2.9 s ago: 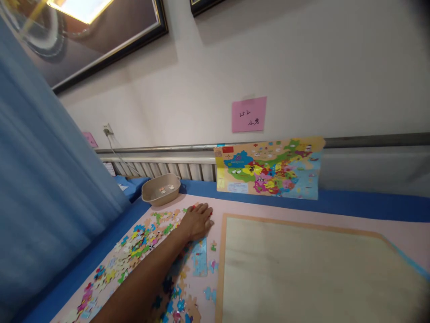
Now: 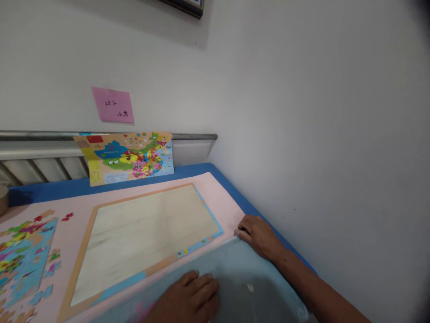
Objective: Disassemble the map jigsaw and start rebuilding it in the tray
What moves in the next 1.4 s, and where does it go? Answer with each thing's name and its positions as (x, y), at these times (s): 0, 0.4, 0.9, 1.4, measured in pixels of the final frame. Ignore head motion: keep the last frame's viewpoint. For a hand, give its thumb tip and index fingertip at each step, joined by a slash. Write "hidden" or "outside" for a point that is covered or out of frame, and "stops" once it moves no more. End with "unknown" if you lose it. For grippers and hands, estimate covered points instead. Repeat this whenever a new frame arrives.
left hand: (212, 311)/(217, 298) (213, 310)/(217, 301) (156, 275)/(154, 268) (122, 283)/(119, 287)
right hand: (235, 227)/(239, 233) (237, 223)/(244, 232) (215, 211)/(215, 215) (213, 219)/(213, 224)

